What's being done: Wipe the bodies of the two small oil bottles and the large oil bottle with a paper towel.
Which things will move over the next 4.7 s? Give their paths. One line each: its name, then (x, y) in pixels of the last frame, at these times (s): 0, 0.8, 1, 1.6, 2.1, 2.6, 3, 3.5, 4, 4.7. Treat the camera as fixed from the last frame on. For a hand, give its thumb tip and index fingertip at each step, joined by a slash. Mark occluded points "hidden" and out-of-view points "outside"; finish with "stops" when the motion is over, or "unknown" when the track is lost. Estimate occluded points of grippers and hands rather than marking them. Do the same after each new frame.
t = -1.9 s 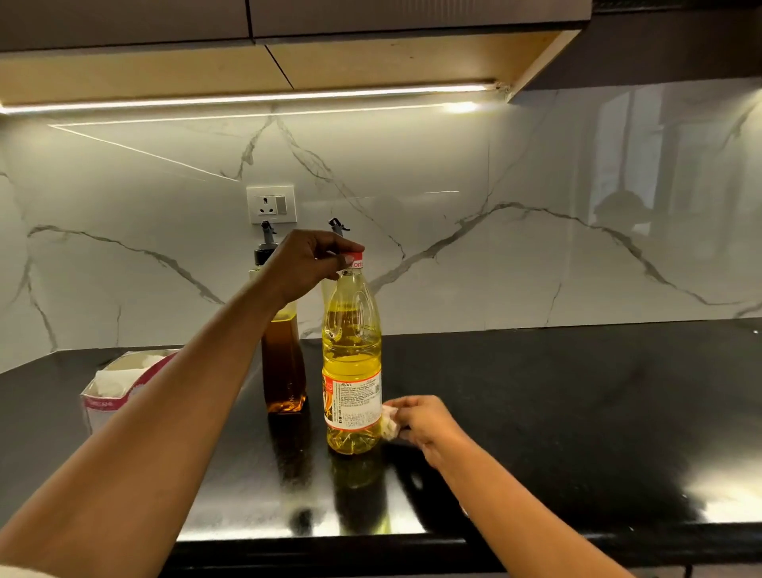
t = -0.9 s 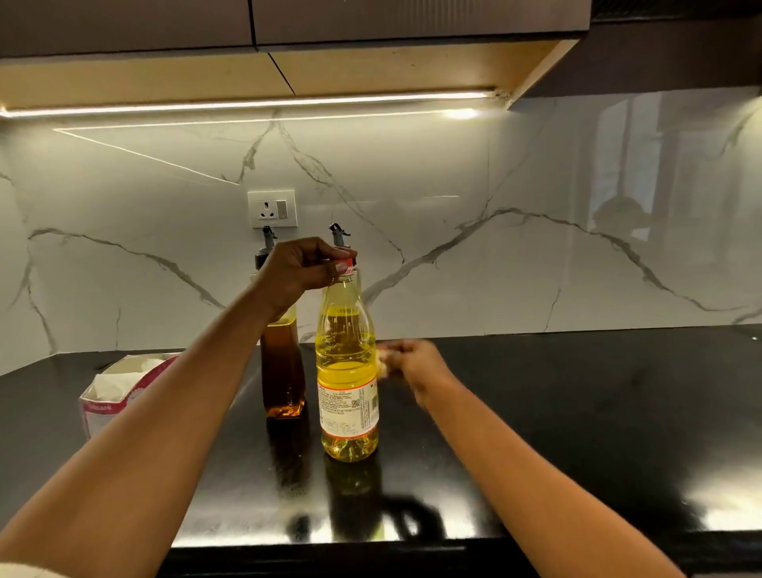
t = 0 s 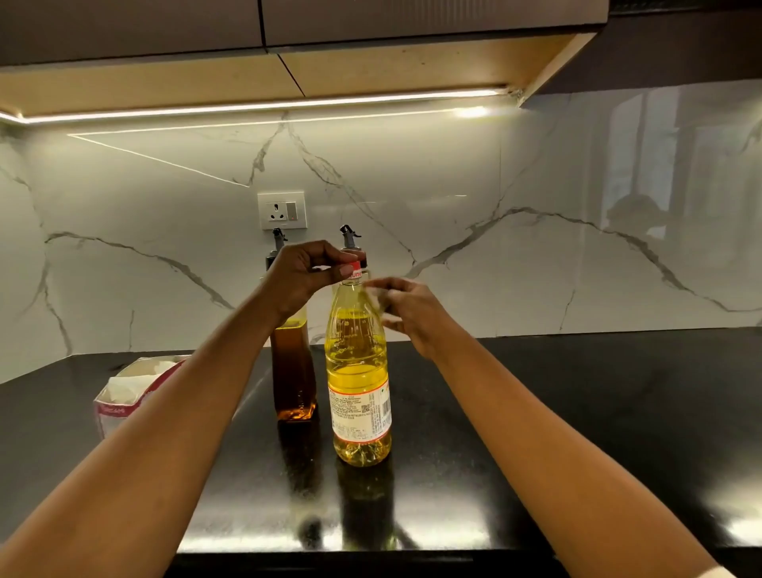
large oil bottle with red cap: (357, 368) (365, 366) (364, 365) (364, 367) (364, 368) (367, 367) (397, 355) (421, 310) (415, 306) (406, 299)
crumpled paper towel: (376, 303) (388, 303) (392, 319) (377, 288) (398, 343) (432, 402) (459, 383) (475, 395) hidden hidden
left hand: (346, 272)/(353, 257) (351, 271)/(360, 254) (354, 269)/(357, 257) (352, 265)/(351, 260) (355, 267)/(349, 262) (380, 341)/(322, 272) (420, 410)/(390, 362) (445, 350)/(411, 322) (438, 351)/(409, 322) (433, 343)/(399, 316)
right hand: (376, 294)/(362, 289) (383, 295)/(377, 291) (391, 307)/(385, 302) (376, 285)/(369, 278) (396, 337)/(389, 324) (439, 397)/(431, 385) (468, 385)/(464, 369) (492, 396)/(486, 394) (507, 389)/(504, 396) (432, 397)/(424, 384)

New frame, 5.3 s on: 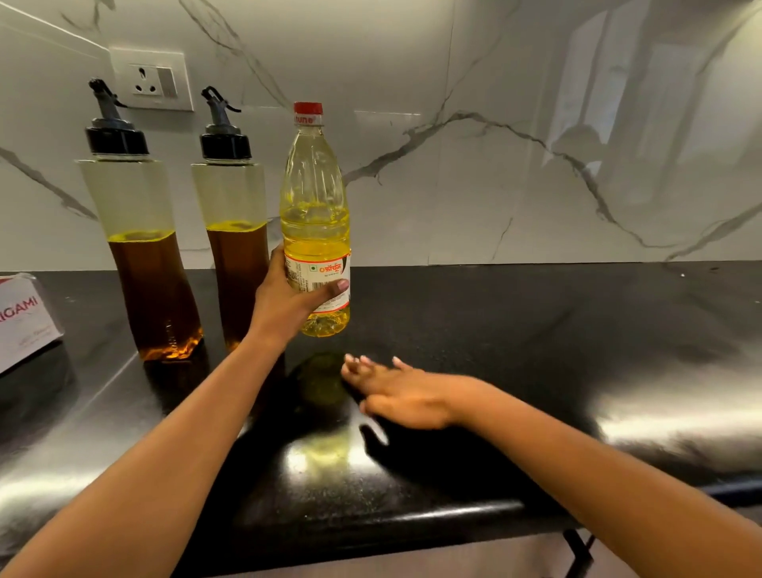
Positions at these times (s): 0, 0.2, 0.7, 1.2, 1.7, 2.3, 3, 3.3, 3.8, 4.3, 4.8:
large oil bottle with red cap: (316, 224) (323, 231) (350, 243) (359, 245) stops
small oil bottle with black spout: (236, 226) (236, 226) (236, 226) (236, 226) (240, 233) (88, 167) (8, 166) (10, 173) (13, 181) (78, 201) (207, 233)
left hand: (345, 281)/(306, 244) (352, 285)/(313, 250) (377, 284)/(341, 259) (362, 321)/(328, 281) (281, 290)/(239, 253) (165, 258)/(120, 221) (93, 248)/(45, 206) (95, 251)/(50, 211) (103, 263)/(61, 222) (151, 279)/(111, 240) (259, 290)/(222, 260)
right hand: (363, 400)/(344, 364) (467, 388)/(442, 359) (462, 407)/(436, 372) (415, 428)/(390, 388) (265, 429)/(261, 382) (224, 403)/(220, 368) (251, 317)/(273, 300) (237, 404)/(235, 362) (240, 441)/(254, 383) (289, 432)/(313, 376) (414, 408)/(429, 368)

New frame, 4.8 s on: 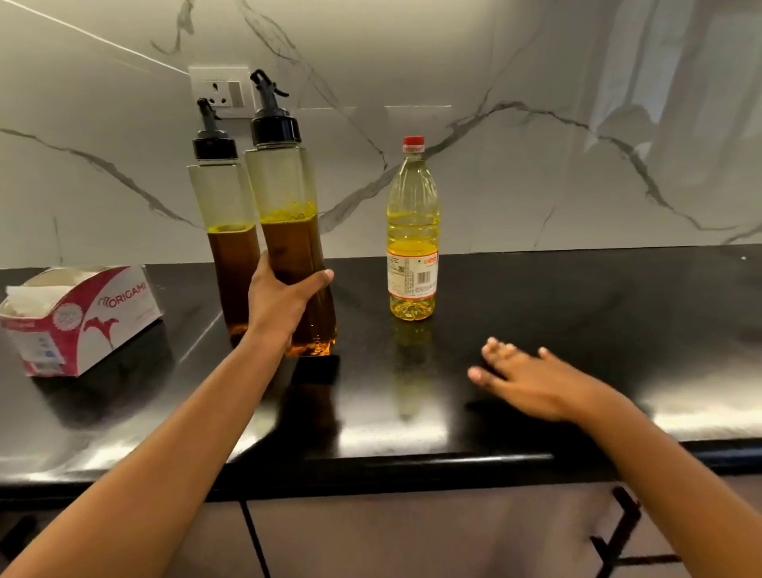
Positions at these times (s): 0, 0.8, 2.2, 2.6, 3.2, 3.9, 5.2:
small oil bottle with black spout: (289, 222) (336, 221) stops
small oil bottle with black spout: (231, 229) (231, 229) (106, 195) (102, 200) (19, 168) outside (234, 233)
left hand: (331, 271)/(298, 245) (372, 266)/(329, 242) (151, 234)/(120, 214) (147, 235)/(118, 217) (76, 215)/(44, 194) (8, 208)/outside (272, 268)/(241, 250)
right hand: (470, 373)/(480, 342) (388, 391)/(387, 351) (206, 319)/(237, 297) (228, 326)/(255, 301) (105, 400)/(129, 358) (118, 451)/(138, 389) (272, 471)/(281, 402)

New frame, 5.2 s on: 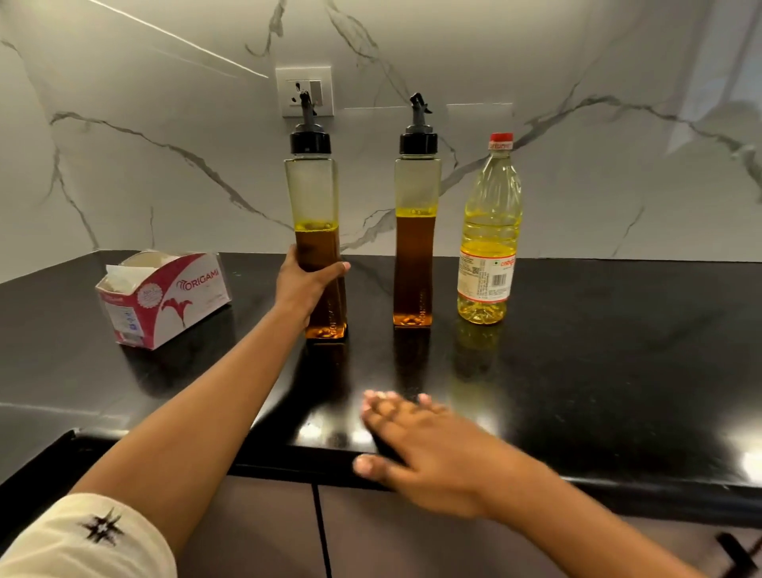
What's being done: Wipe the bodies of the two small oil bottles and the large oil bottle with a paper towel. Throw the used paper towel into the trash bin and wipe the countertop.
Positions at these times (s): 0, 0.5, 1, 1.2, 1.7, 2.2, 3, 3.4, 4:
crumpled paper towel: hidden hidden (494, 421) (509, 383) (349, 397) outside hidden hidden hidden
small oil bottle with black spout: (316, 226) (342, 219) (349, 211) stops
left hand: (349, 262)/(319, 243) (373, 257)/(344, 237) (397, 300)/(384, 270) (476, 381)/(482, 346) (352, 403)/(337, 357) outside outside (280, 462)/(281, 441) (462, 365)/(449, 346)
right hand: (355, 461)/(357, 393) (393, 450)/(388, 387) (511, 422)/(472, 404) (518, 389)/(508, 376) (360, 406)/(361, 383) outside outside (314, 456)/(313, 462) (480, 365)/(489, 355)

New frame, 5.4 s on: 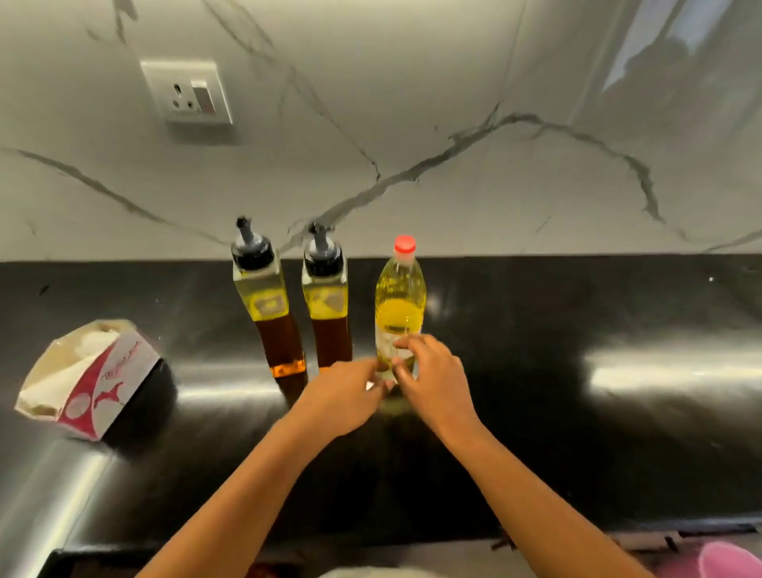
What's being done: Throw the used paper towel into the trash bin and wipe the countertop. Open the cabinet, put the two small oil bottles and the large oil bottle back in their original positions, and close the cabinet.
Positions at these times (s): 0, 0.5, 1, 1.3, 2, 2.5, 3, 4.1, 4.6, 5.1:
left hand: (390, 379)/(389, 366) outside outside outside unknown
right hand: (394, 358)/(395, 341) outside outside outside outside unknown

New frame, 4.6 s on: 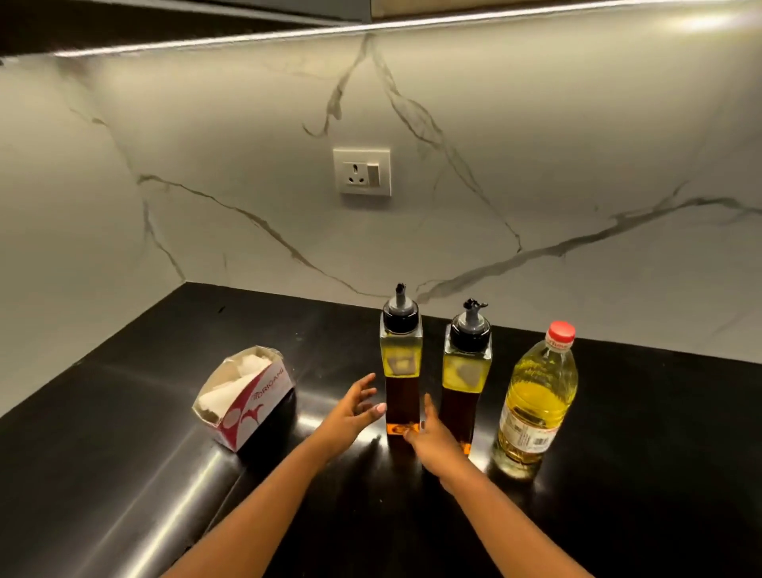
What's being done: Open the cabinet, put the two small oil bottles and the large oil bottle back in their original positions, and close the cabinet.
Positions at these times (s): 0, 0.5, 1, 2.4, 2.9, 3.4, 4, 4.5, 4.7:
small oil bottle with black spout: (401, 364) (394, 373) (385, 414) outside outside outside outside outside outside
left hand: (385, 406)/(374, 374) (392, 411)/(388, 381) (384, 477)/(377, 438) outside outside outside outside outside (431, 206)/(440, 192)
right hand: (399, 425)/(424, 390) (394, 425)/(414, 389) (384, 487)/(392, 444) outside outside outside outside outside (529, 245)/(514, 224)

